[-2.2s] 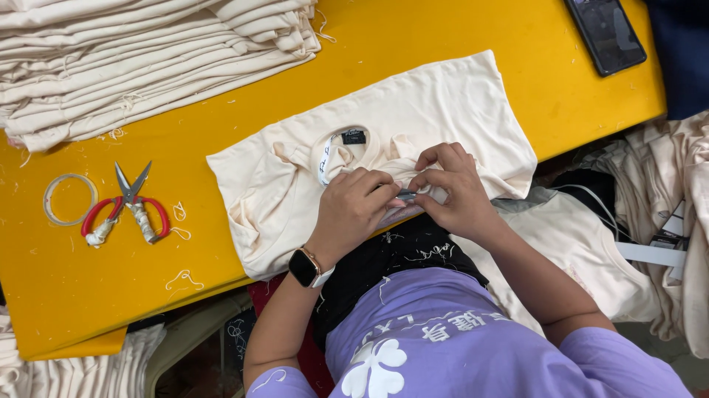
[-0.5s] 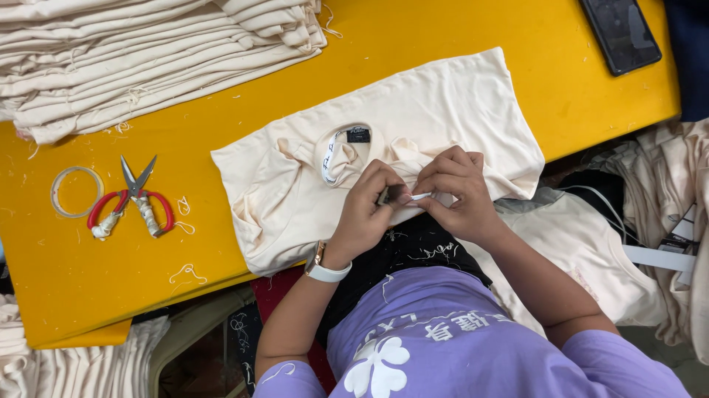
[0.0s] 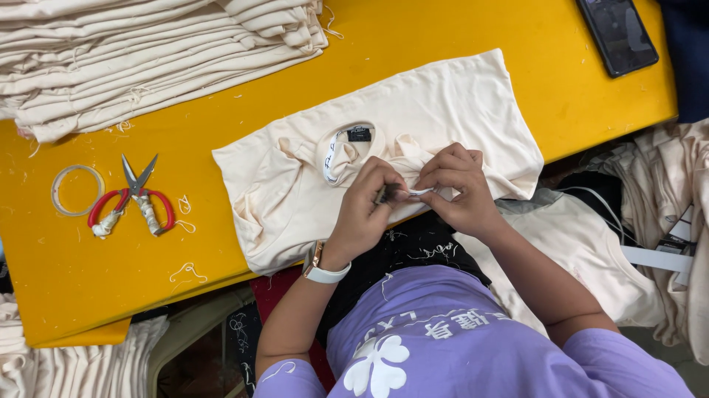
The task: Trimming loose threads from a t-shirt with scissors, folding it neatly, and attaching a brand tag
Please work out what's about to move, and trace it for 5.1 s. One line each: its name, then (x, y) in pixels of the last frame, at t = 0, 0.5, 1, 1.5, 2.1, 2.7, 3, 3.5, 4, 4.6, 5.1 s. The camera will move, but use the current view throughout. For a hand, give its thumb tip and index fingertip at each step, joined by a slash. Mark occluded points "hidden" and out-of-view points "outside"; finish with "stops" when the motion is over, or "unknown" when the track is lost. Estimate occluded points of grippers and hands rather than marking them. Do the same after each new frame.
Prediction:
small black thread snips: (383, 195) (377, 192) (377, 185) (399, 192) (390, 187) (377, 172) (399, 200) (385, 182) (369, 173) (403, 188) (401, 187)
left hand: (404, 191)/(405, 188) (403, 192)/(403, 189) (391, 192)/(378, 177) (401, 198)/(395, 186) (408, 194)/(397, 180) (385, 174)/(385, 174) (388, 188)/(401, 179) (388, 186)/(392, 178) (384, 180)/(375, 163) (405, 195)/(399, 178) (404, 193)/(400, 185)
right hand: (410, 196)/(416, 193) (412, 191)/(415, 190) (410, 194)/(415, 190) (409, 194)/(413, 191) (409, 193)/(414, 186) (411, 181)/(412, 173) (410, 181)/(413, 181) (410, 193)/(409, 198) (414, 189)/(417, 199) stops

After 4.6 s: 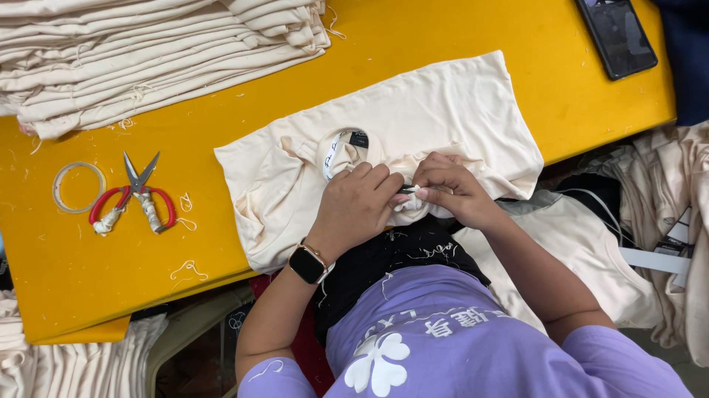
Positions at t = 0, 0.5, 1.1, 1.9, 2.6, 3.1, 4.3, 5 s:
small black thread snips: (404, 190) (402, 188) (405, 189) (398, 199) (405, 189) hidden (308, 157) hidden
left hand: (407, 197)/(400, 180) (405, 195)/(401, 187) (408, 195)/(408, 174) (391, 197)/(408, 190) (405, 194)/(400, 177) (358, 166)/(351, 153) (326, 164)/(308, 156) unknown
right hand: (415, 192)/(416, 200) (416, 191)/(421, 202) (416, 190)/(420, 201) (414, 192)/(408, 200) (416, 188)/(408, 195) (417, 210)/(415, 207) (476, 141)/(455, 104) (436, 132)/(415, 116)

